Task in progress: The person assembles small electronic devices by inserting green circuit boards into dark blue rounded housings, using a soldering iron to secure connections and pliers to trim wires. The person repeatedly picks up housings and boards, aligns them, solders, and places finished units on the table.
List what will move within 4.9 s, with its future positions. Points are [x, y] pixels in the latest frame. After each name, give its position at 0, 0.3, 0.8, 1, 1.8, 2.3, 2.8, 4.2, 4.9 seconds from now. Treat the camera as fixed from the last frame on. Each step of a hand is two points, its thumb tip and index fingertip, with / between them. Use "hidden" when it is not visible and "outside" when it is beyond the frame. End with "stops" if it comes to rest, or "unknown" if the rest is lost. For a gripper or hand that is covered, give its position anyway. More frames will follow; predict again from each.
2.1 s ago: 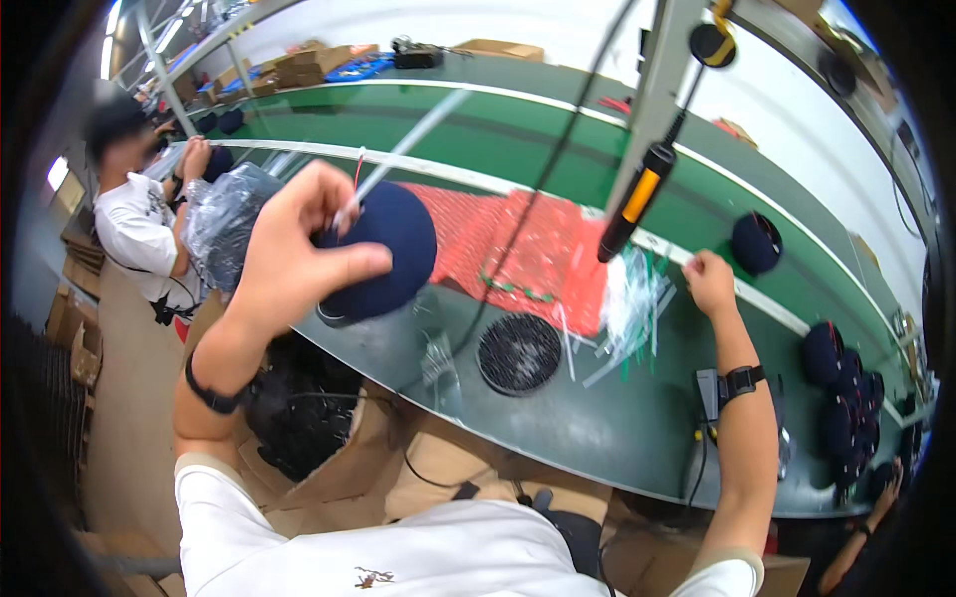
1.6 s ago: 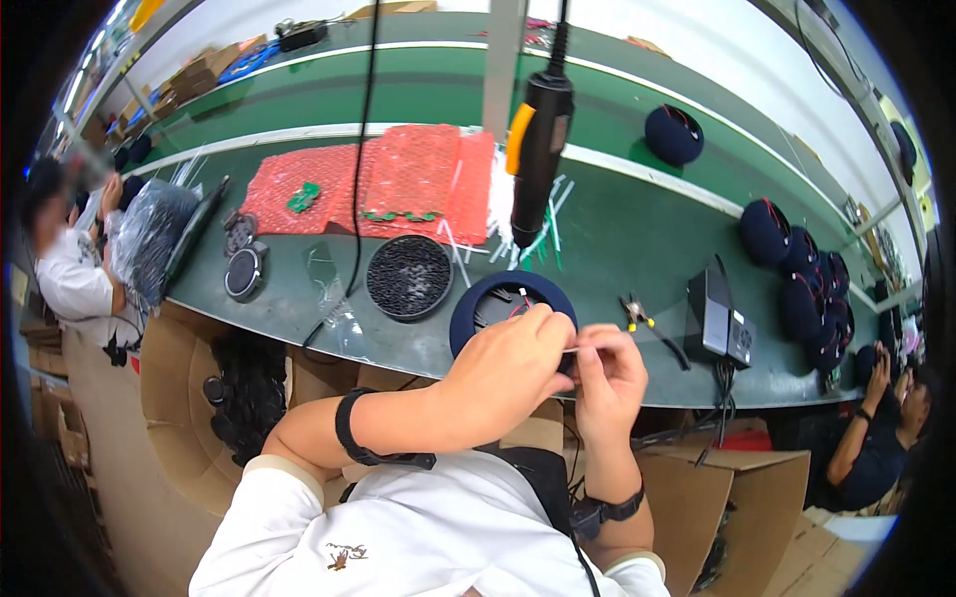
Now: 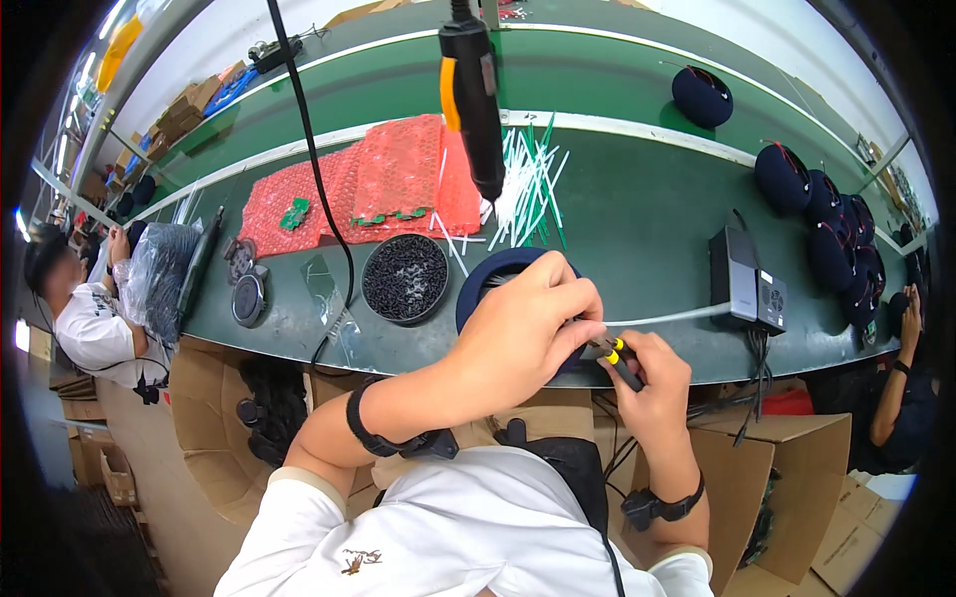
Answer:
dark blue round housing: [511, 298] [529, 318] [546, 302] [645, 194] [523, 72] [530, 93] stops
yellow and black cutting pliers: [614, 352] [646, 296] [652, 292] [652, 292] [652, 292] [656, 280] [648, 279] stops
black round plastic base: [249, 298] [249, 298] [249, 298] [249, 298] [249, 298] [259, 285] [416, 353] [501, 296] [521, 334]
small green circuit board: [294, 213] [294, 213] [294, 213] [294, 213] [294, 213] [294, 213] [294, 213] [489, 338] [526, 312]
white cable tie: [666, 316] [572, 200] hidden hidden hidden hidden hidden hidden hidden
left hand: [587, 334]/[587, 317] [527, 238]/[519, 234] [491, 208]/[476, 176] [482, 311]/[479, 288] [508, 383]/[501, 376] [281, 306]/[250, 270] [397, 338]/[416, 339] [482, 349]/[484, 318] [526, 380]/[513, 289]
right hand: [606, 365]/[620, 338] [641, 323]/[673, 287] [571, 376]/[597, 325] [660, 264]/[699, 221] [578, 93]/[582, 64] [665, 302]/[664, 267] [452, 356]/[451, 317] [511, 355]/[508, 326] [564, 315]/[567, 288]

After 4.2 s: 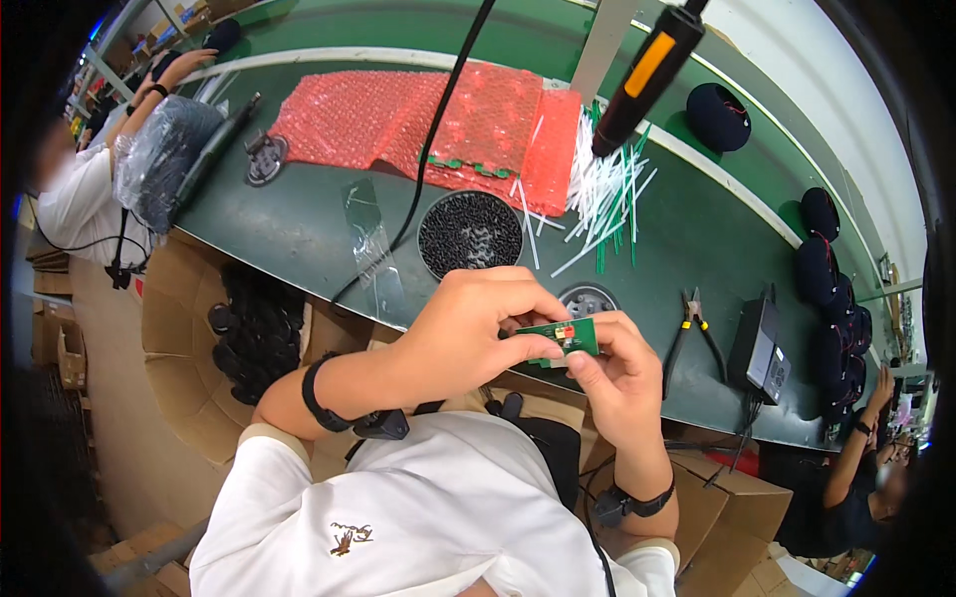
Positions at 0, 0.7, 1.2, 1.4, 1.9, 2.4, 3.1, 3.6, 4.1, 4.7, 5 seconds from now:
black round plastic base: [587, 303] [580, 340] [592, 331] [602, 339] [595, 346] [592, 347] [588, 356] [578, 353] [572, 340] [576, 332] [568, 334]
small green circuit board: [562, 340] [598, 323] [588, 315] [593, 315] hidden hidden hidden hidden [574, 318] [575, 334] [571, 333]
left hand: [550, 348]/[563, 319] [562, 381]/[586, 293] [565, 368]/[586, 321] [573, 363]/[583, 321] [566, 350]/[584, 316] [571, 350]/[592, 313] [564, 356]/[584, 328] [554, 348]/[572, 327] [554, 353]/[563, 318] [547, 392]/[561, 344] [510, 295]/[507, 271]
right hand: [568, 359]/[571, 328] [611, 327]/[621, 303] [595, 365]/[603, 319] [596, 353]/[609, 324] [585, 358]/[601, 331] [581, 359]/[600, 336] [573, 366]/[592, 347] [569, 364]/[588, 347] [575, 350]/[588, 332] [578, 351]/[590, 326] [620, 340]/[631, 314]

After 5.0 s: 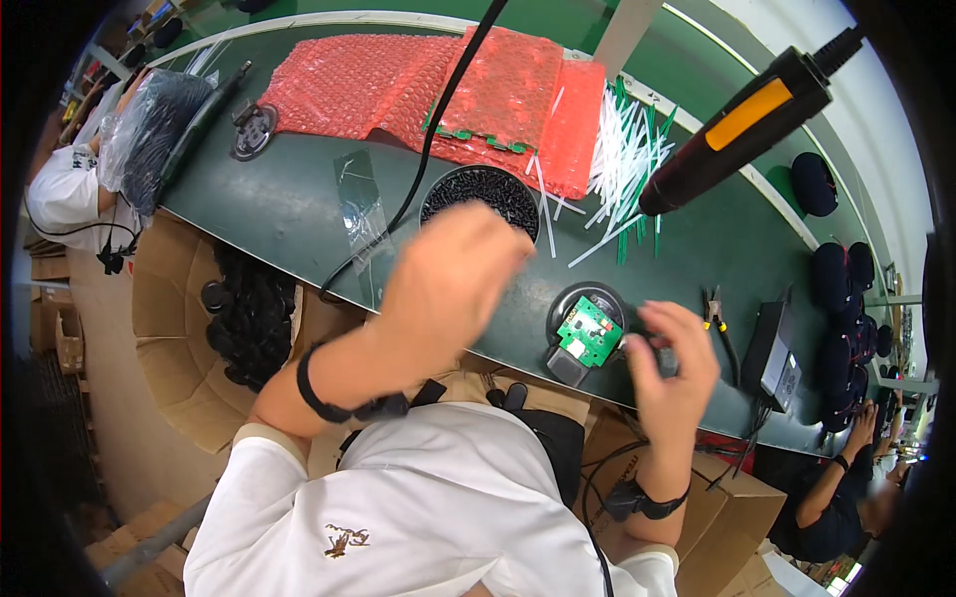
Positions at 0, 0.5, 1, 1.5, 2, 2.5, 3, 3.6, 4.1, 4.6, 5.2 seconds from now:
black round plastic base: [583, 330] [583, 330] [583, 330] [589, 337] [589, 337] [589, 336] [589, 338] [591, 333] [580, 339] [822, 390] [815, 452]
small green circuit board: [589, 331] [589, 331] [589, 331] [591, 338] [593, 338] [594, 333] [594, 334] [594, 331] [581, 344] [824, 393] [816, 456]
black and orange electric screwdriver: [735, 131] [735, 131] [624, 50] [778, 299] [775, 306] [759, 288] [749, 280] [738, 271] [705, 127] stops
left hand: [522, 286]/[521, 259] [493, 230]/[489, 219] [482, 208]/[475, 197] [576, 318]/[588, 304] [578, 325]/[590, 308] [583, 330]/[606, 287] [581, 329]/[604, 288] [587, 328]/[604, 277] [569, 337]/[595, 285] [634, 559]/[645, 559] [628, 353]/[648, 324]
right hand: [638, 339]/[653, 312] [628, 120]/[685, 63] [563, 67]/[597, 33] [760, 262]/[761, 231] [743, 261]/[756, 234] [710, 229]/[722, 214] [694, 218]/[705, 215] [652, 228]/[686, 224] [613, 322]/[610, 324] [825, 416]/[823, 410] [812, 461]/[810, 458]

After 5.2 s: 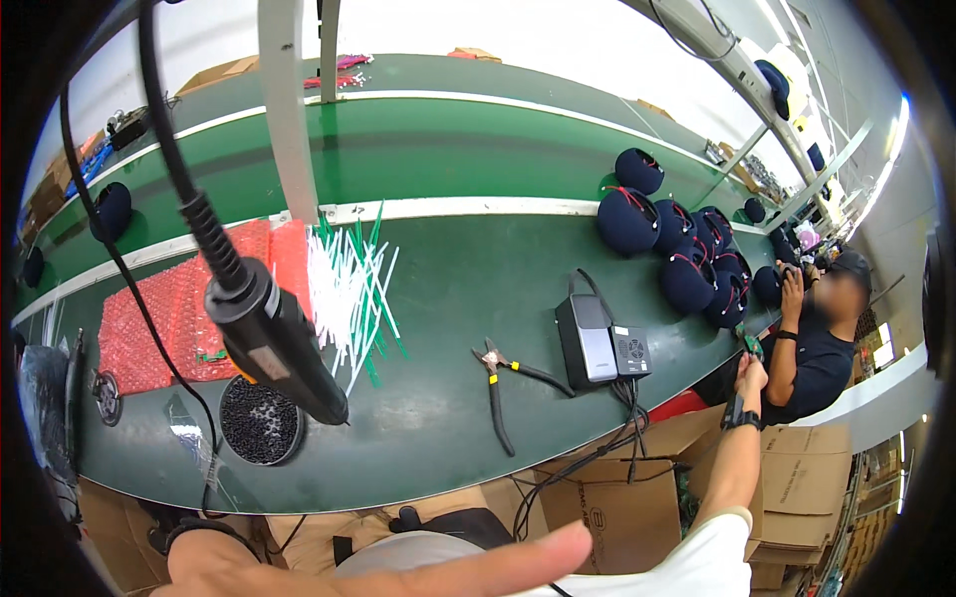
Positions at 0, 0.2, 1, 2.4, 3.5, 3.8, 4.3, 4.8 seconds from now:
dark blue round housing: [111, 212] [111, 212] [111, 212] [144, 202] [342, 462] [344, 463] [349, 451] [345, 443]
yellow and black cutting pliers: [500, 372] [500, 372] [500, 372] [500, 372] [500, 372] [500, 372] [474, 471] [467, 468]
white cable tie: hidden hidden [80, 258] [160, 199] [486, 476] [481, 503] [468, 456] [496, 483]
left hand: [349, 480]/[355, 451] [361, 467]/[366, 428] outside/[443, 579] [139, 216]/[133, 206] [432, 476]/[418, 472] [414, 499]/[424, 471] [416, 478]/[424, 450] [424, 472]/[423, 450]
right hand: [752, 353]/[748, 354] [754, 338]/[751, 341] outside [409, 468]/[428, 473] [464, 456]/[458, 450] [520, 399]/[535, 359] [478, 484]/[489, 453] [462, 476]/[470, 449]

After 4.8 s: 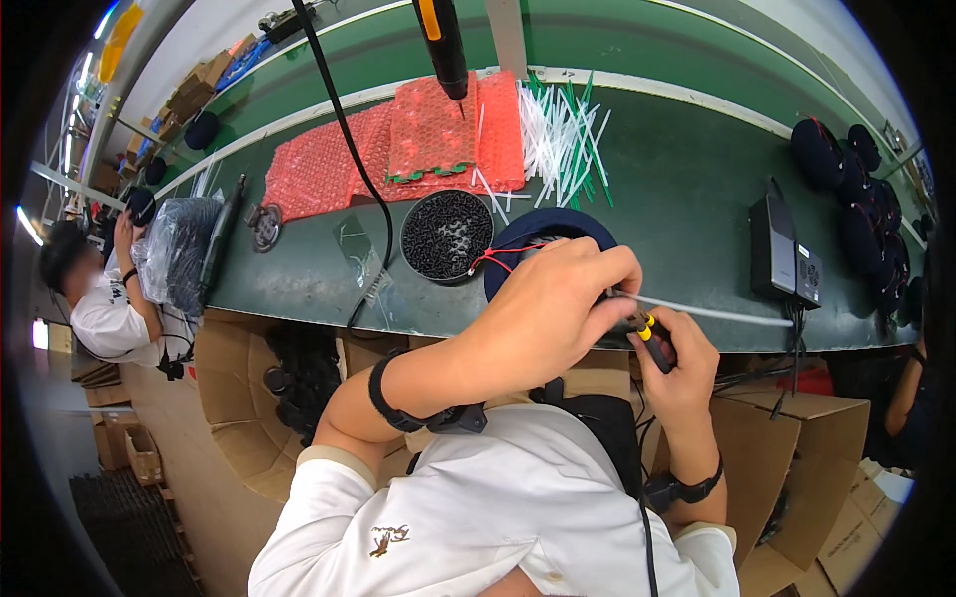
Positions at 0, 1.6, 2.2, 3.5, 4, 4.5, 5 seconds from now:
dark blue round housing: [548, 254] [717, 50] stops
yellow and black cutting pliers: [645, 328] [678, 247] stops
large green circuit board panel: [432, 131] [432, 131] [432, 131] [458, 126] [398, 89] [278, 128] [423, 278]
left hand: [612, 312]/[620, 285] [536, 311]/[537, 293] [377, 370]/[381, 363] [425, 145]/[416, 146] [379, 90]/[364, 84] [267, 149]/[257, 149] [384, 357]/[376, 337]
right hand: [633, 341]/[651, 312] [699, 57]/[722, 44] [696, 112]/[701, 109] unknown

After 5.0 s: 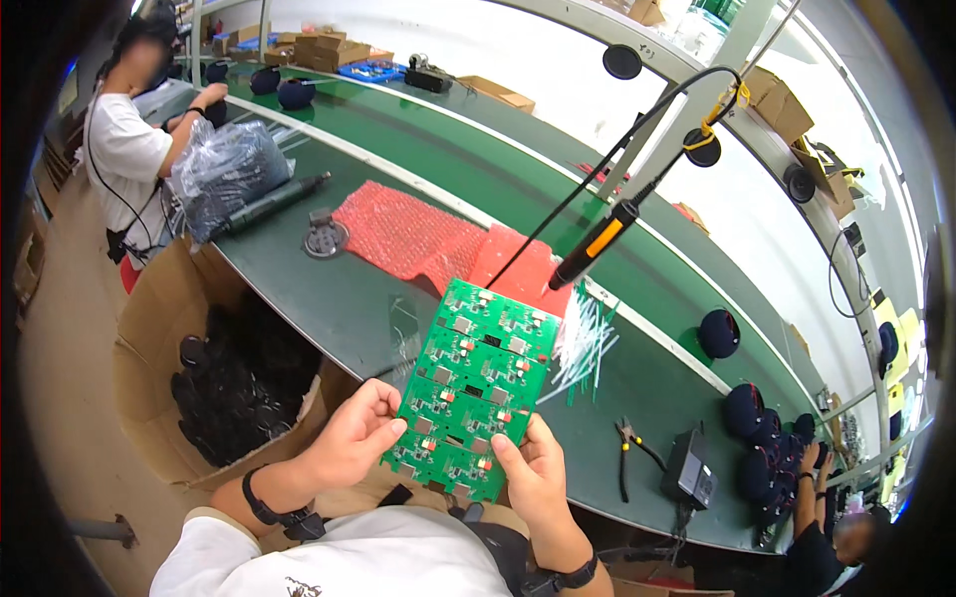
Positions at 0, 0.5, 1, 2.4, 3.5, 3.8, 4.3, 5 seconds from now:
yellow and black cutting pliers: [629, 442] [629, 448] [558, 491] [552, 496] [539, 496] [551, 480] [552, 477] [564, 468]
large green circuit board panel: [474, 388] [518, 437] [529, 387] [513, 413] [497, 397] [507, 421] [500, 437] [499, 452]
left hand: [405, 427]/[402, 407] [495, 452]/[497, 415] [504, 429]/[493, 376] [495, 449]/[488, 396] [475, 434]/[461, 382] [478, 453]/[474, 414] [452, 430]/[470, 417] [452, 444]/[468, 439]
right hand: [492, 439]/[490, 410] [628, 466]/[647, 451] [544, 507]/[542, 486] [525, 514]/[518, 502] [515, 514]/[512, 495] [527, 492]/[527, 476] [524, 491]/[524, 473] [538, 482]/[539, 463]

